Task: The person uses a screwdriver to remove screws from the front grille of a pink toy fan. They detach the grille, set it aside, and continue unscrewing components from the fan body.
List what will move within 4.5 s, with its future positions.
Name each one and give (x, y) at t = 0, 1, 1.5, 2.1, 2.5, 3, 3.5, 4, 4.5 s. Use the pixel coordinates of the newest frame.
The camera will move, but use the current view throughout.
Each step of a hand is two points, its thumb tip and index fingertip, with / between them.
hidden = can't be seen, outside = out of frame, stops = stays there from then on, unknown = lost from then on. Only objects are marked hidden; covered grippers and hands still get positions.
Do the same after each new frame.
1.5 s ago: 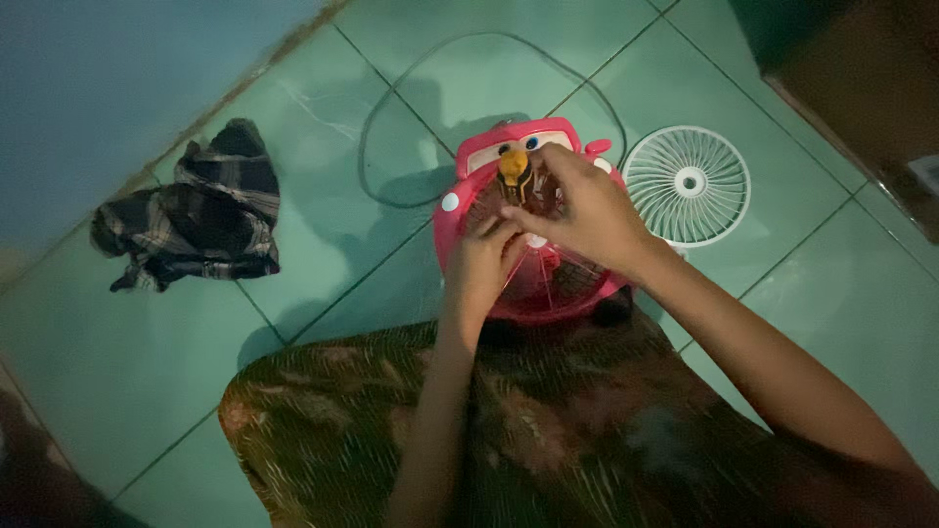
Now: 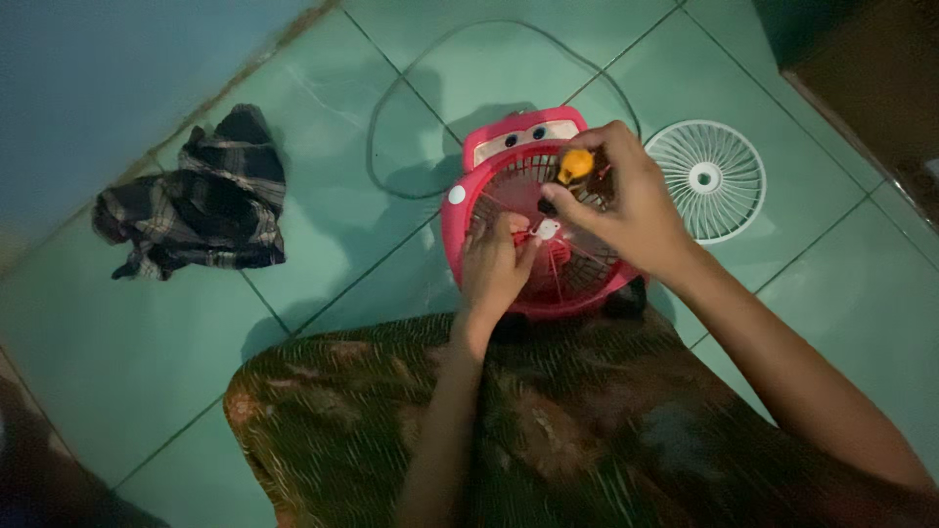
black and yellow screwdriver: (565, 182) (579, 192) (564, 201) (563, 195) (564, 197) (565, 204) (572, 205) (579, 197) (581, 195)
right hand: (551, 194)/(578, 151) (567, 220)/(575, 168) (548, 225)/(560, 157) (550, 215)/(551, 151) (551, 217)/(539, 161) (548, 233)/(548, 168) (566, 223)/(571, 166) (558, 212)/(573, 161) (563, 218)/(577, 162)

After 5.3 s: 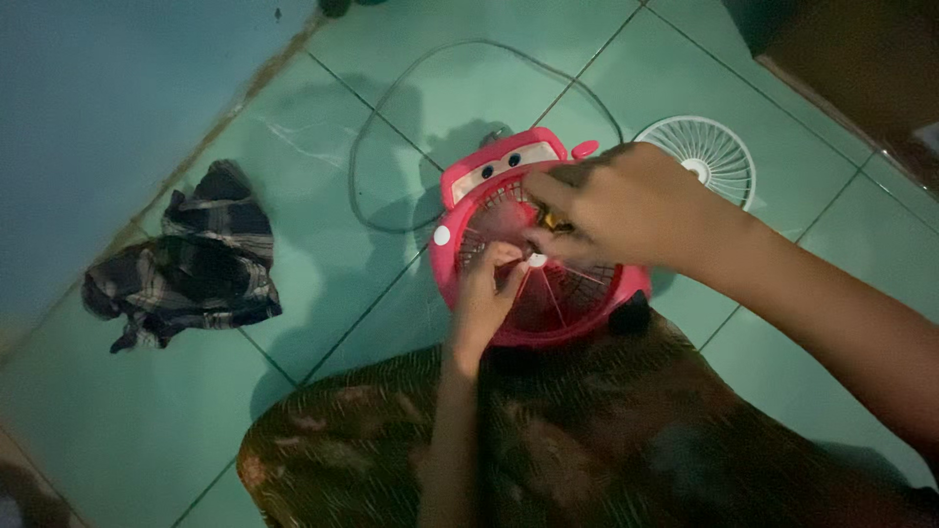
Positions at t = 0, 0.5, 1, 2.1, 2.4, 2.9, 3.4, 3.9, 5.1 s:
black and yellow screwdriver: (553, 220) (547, 226) (542, 226) (529, 240) (546, 226) (524, 237) (542, 223) (554, 218) (723, 219)
left hand: (524, 265)/(513, 256) (528, 264)/(516, 252) (537, 266)/(521, 253) (540, 263)/(518, 245) (541, 264)/(519, 245) (539, 261)/(520, 243) (540, 263)/(520, 245) (542, 263)/(522, 247) (534, 254)/(528, 226)
right hand: (538, 241)/(548, 187) (534, 245)/(541, 193) (541, 250)/(534, 191) (527, 272)/(525, 206) (541, 240)/(549, 186) (525, 253)/(527, 178) (558, 224)/(576, 173) (545, 241)/(541, 180) (752, 206)/(743, 206)

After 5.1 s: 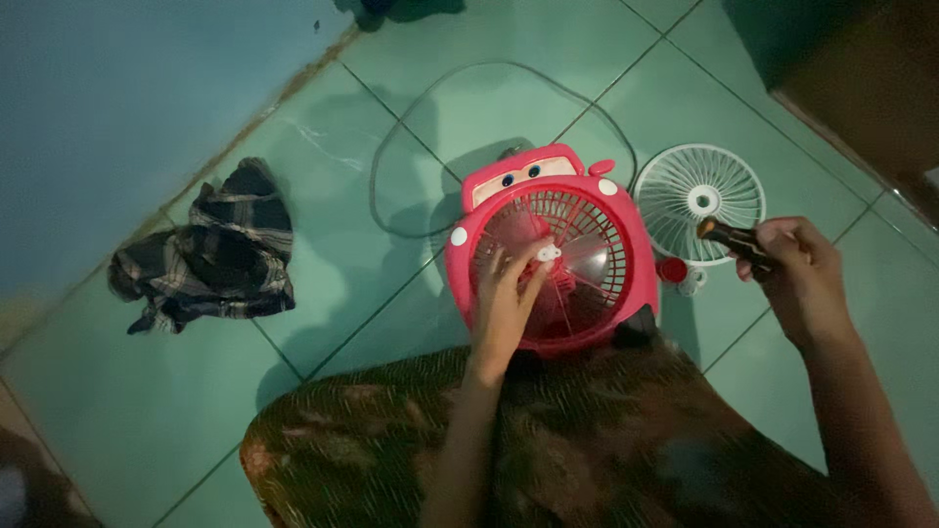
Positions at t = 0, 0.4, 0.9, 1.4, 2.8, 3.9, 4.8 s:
black and yellow screwdriver: (738, 243) (784, 277) (765, 305) (790, 304) stops
small white plastic hub piece: (547, 254) (544, 253) (544, 252) (547, 257) (556, 258) (543, 262) (570, 274)
left hand: (549, 265)/(545, 237) (544, 268)/(540, 240) (544, 266)/(540, 237) (544, 272)/(538, 244) (552, 270)/(544, 260) (529, 264)/(526, 258) (545, 272)/(548, 264)
right hand: (767, 233)/(758, 232) (791, 296)/(798, 289) (753, 322)/(799, 312) (565, 288)/(563, 267) (571, 264)/(566, 248) (729, 262)/(739, 257) (702, 281)/(701, 266)

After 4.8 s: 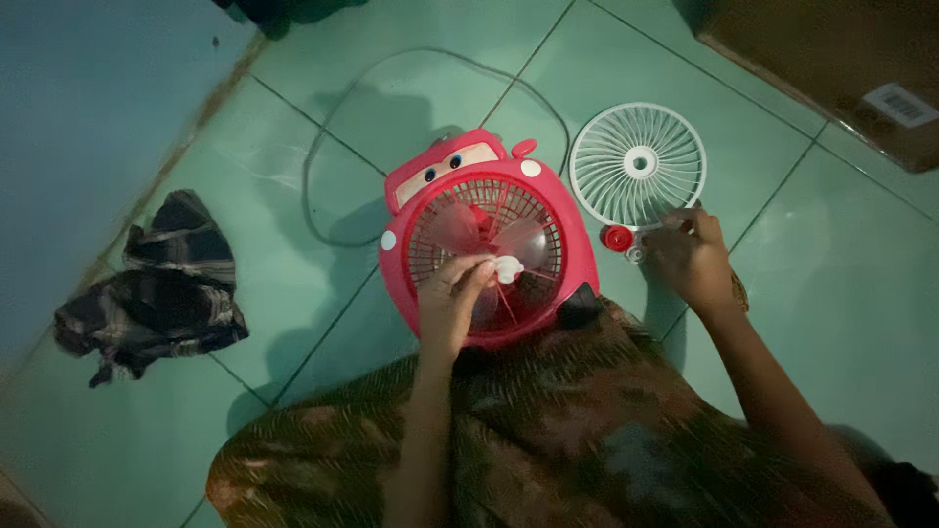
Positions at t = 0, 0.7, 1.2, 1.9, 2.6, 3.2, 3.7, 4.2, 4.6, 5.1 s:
pink car-shaped toy fan: (487, 245) (487, 245) (487, 245) (487, 245) (446, 197) (451, 209) (457, 219) stops
black and yellow screwdriver: (738, 290) (738, 290) (738, 290) (738, 290) (738, 290) (738, 290) (738, 290) (738, 290) (695, 280) (667, 276)
small white plastic hub piece: (506, 268) (536, 272) (687, 238) (677, 246) (666, 254) (666, 254) (666, 254) (666, 254) (666, 254) hidden
left hand: (485, 268)/(490, 258) (514, 273)/(521, 265) (450, 259)/(462, 251) (389, 253)/(373, 244) (366, 218)/(355, 188) (396, 264)/(383, 239) (402, 276)/(390, 245) (384, 252)/(380, 239) (449, 215)/(440, 177) (503, 214)/(481, 170)
right hand: (655, 250)/(652, 235) (546, 290)/(542, 265) (686, 244)/(697, 230) (626, 219)/(627, 199) (535, 179)/(531, 133) (561, 251)/(552, 208) (549, 259)/(537, 228) (685, 265)/(708, 243) (704, 292)/(733, 279) (716, 258)/(703, 257)

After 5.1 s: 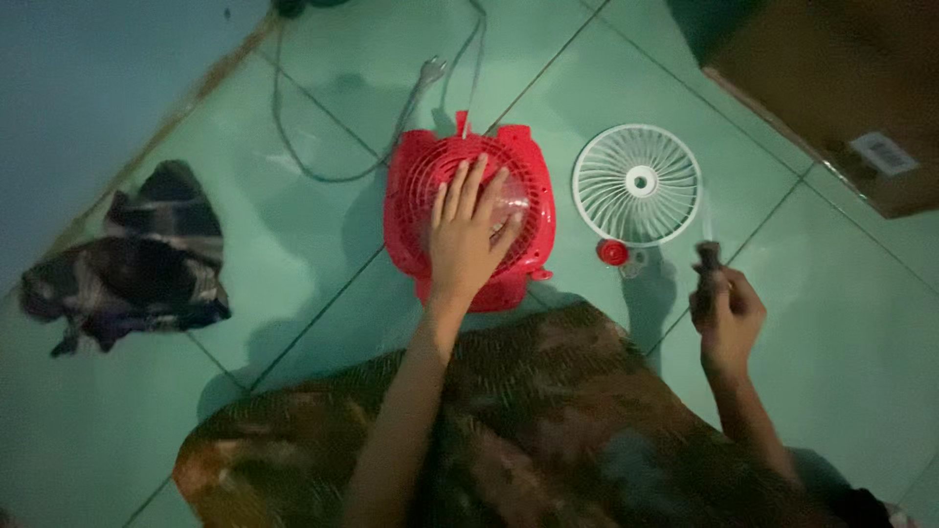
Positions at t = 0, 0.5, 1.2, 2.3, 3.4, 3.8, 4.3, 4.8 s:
black and yellow screwdriver: (709, 271) (594, 270) (516, 274) (520, 289) (478, 352) (449, 346) (416, 324) (504, 302)
left hand: (518, 214)/(501, 168) (517, 208)/(499, 172) (517, 210)/(502, 173) (520, 209)/(501, 171) (519, 215)/(498, 156) (519, 210)/(492, 155) (526, 215)/(488, 154) (519, 214)/(489, 162)
right hand: (717, 275)/(703, 273) (628, 251)/(638, 251) (571, 266)/(592, 260) (553, 284)/(570, 253) (546, 254)/(580, 241) (550, 268)/(571, 238) (557, 277)/(565, 241) (564, 254)/(595, 231)

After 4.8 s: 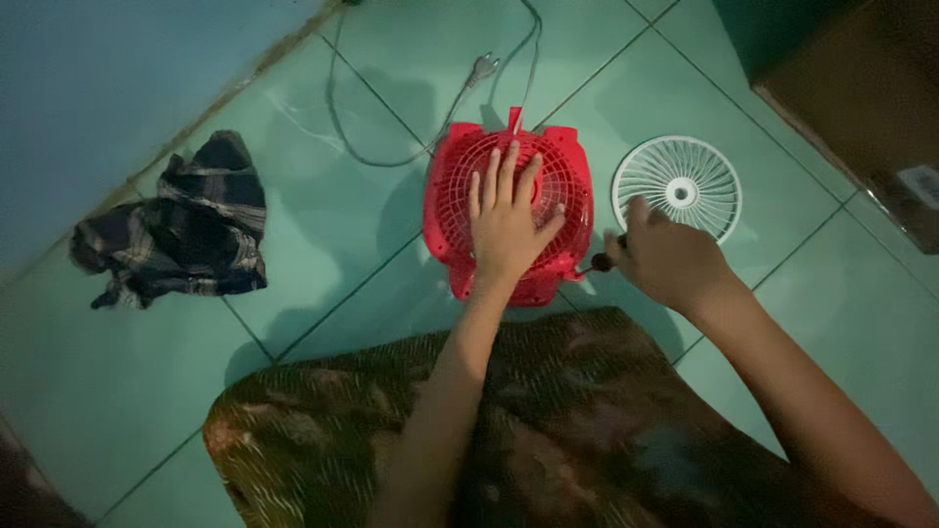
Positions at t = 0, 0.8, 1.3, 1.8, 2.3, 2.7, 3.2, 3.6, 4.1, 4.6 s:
left hand: (560, 208)/(536, 154) (558, 211)/(536, 158) (566, 207)/(539, 155) (566, 212)/(541, 159) (565, 208)/(554, 159) stops
right hand: (603, 250)/(636, 230) (611, 263)/(627, 237) (606, 270)/(632, 256) (623, 249)/(652, 252) (615, 246)/(649, 237) (609, 230)/(655, 229) (601, 239)/(611, 223) (605, 247)/(613, 246) (594, 261)/(634, 257) (605, 255)/(631, 236)

